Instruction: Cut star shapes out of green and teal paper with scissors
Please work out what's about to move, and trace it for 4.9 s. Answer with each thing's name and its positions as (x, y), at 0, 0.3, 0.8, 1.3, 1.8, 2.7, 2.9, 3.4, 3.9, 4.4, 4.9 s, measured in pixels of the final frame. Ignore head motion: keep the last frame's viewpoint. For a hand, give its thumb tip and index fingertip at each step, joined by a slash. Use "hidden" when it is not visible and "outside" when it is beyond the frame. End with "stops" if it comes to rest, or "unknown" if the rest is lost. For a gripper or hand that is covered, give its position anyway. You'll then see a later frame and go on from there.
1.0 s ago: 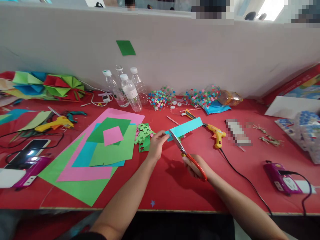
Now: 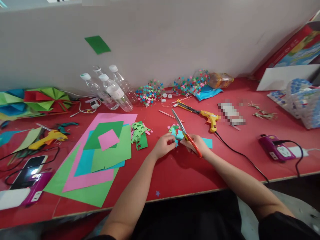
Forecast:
red-handled scissors: (186, 135) (184, 138) (185, 137) (189, 133) (192, 132) (191, 132) (190, 132) (184, 141) (182, 145) stops
small teal paper star cutout: (178, 138) (178, 143) (179, 145) (181, 140) (182, 139) (182, 139) (181, 138) (160, 126) (157, 125) (162, 126) (162, 126)
left hand: (176, 144)/(174, 147) (176, 148)/(175, 150) (180, 148)/(180, 150) (181, 141)/(180, 142) (182, 140)/(181, 141) (183, 140)/(181, 143) (181, 139)/(180, 142) (160, 128)/(159, 129) (157, 126)/(157, 128) (161, 128)/(162, 130) (161, 128)/(162, 131)
right hand: (179, 142)/(185, 146) (180, 144)/(184, 146) (182, 145)/(185, 147) (183, 142)/(186, 144) (183, 139)/(190, 147) (184, 140)/(187, 142) (182, 139)/(187, 143) (178, 148)/(188, 149) (176, 152)/(188, 152) (177, 150)/(188, 155) (177, 149)/(188, 154)

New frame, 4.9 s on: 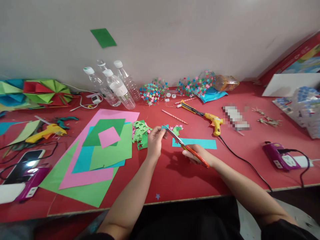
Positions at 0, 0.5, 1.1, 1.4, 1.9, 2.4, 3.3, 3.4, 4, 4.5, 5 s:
red-handled scissors: (186, 147) (186, 147) (186, 147) (186, 147) (185, 147) (184, 147) (184, 148) (183, 148) (184, 143) (195, 133) (193, 137)
small teal paper star cutout: (166, 127) (165, 127) (165, 128) (165, 128) (165, 129) (165, 128) (164, 127) (164, 127) (162, 130) (175, 131) hidden
left hand: (165, 129)/(166, 132) (165, 129)/(165, 132) (164, 129)/(165, 132) (164, 129)/(165, 132) (162, 129)/(163, 132) (164, 130)/(164, 134) (164, 130)/(165, 134) (164, 130)/(165, 133) (161, 130)/(160, 133) (174, 134)/(175, 134) (147, 128)/(141, 117)
right hand: (180, 153)/(191, 158) (180, 151)/(190, 158) (181, 150)/(190, 157) (181, 150)/(191, 157) (180, 150)/(191, 157) (181, 151)/(188, 161) (178, 151)/(187, 160) (178, 152)/(186, 160) (180, 146)/(185, 157) (189, 136)/(192, 145) (186, 139)/(192, 148)

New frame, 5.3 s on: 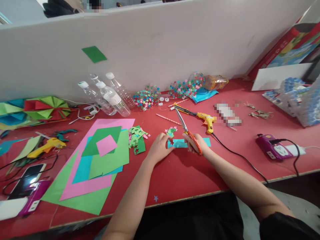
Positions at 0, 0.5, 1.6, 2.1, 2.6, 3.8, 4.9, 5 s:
red-handled scissors: (188, 133) (186, 134) (182, 139) (204, 121) (190, 136) (188, 133) (179, 148) (179, 148)
teal paper strip: (189, 143) (190, 144) (181, 141) (175, 129) (181, 129) (161, 144) (135, 145) (137, 144)
left hand: (173, 146)/(172, 140) (176, 146)/(178, 139) (168, 140)/(166, 137) (158, 134)/(156, 131) (177, 145)/(176, 143) (175, 144)/(174, 152) (151, 132)/(154, 136) (152, 133)/(156, 138)
right hand: (181, 135)/(186, 143) (179, 136)/(185, 144) (179, 144)/(187, 145) (195, 122)/(193, 130) (181, 138)/(185, 141) (183, 144)/(186, 145) (174, 154)/(186, 155) (173, 154)/(185, 156)

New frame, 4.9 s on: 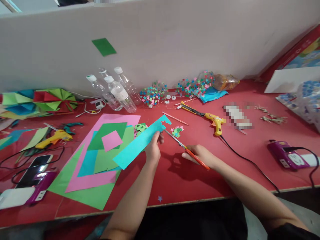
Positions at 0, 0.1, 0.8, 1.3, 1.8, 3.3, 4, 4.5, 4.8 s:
teal paper strip: (142, 143) (143, 142) (146, 142) (143, 141) (141, 142) (141, 139) (153, 147) (153, 147) (150, 145)
left hand: (158, 131)/(161, 135) (159, 132)/(162, 137) (162, 131)/(163, 136) (160, 132)/(163, 136) (160, 132)/(161, 138) (160, 132)/(162, 138) (163, 132)/(169, 138) stops
right hand: (180, 155)/(193, 157) (180, 155)/(192, 158) (179, 154)/(187, 162) (180, 153)/(189, 160) (180, 155)/(189, 161) (180, 155)/(189, 161) (179, 151)/(182, 164) (177, 152)/(183, 164) (177, 151)/(184, 163)

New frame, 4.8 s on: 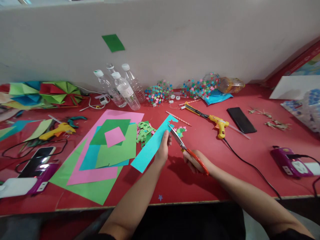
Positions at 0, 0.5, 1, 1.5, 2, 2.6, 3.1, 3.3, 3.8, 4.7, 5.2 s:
teal paper strip: (154, 143) (151, 124) (149, 119) (152, 120) (152, 118) (154, 116) (155, 118) (155, 121) (158, 119) (160, 118) (158, 116)
left hand: (167, 130)/(171, 136) (163, 128)/(163, 131) (162, 127)/(160, 134) (161, 127)/(159, 133) (161, 127)/(160, 132) (162, 126)/(158, 134) (162, 127)/(160, 133) (161, 127)/(158, 133) (166, 128)/(164, 134) (168, 130)/(166, 135) (167, 129)/(165, 137)

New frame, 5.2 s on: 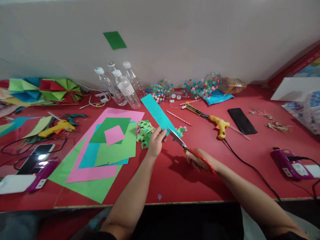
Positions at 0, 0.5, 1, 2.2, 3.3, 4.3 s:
teal paper strip: (159, 115) (159, 115) (159, 115) (154, 128) (153, 130) (162, 110)

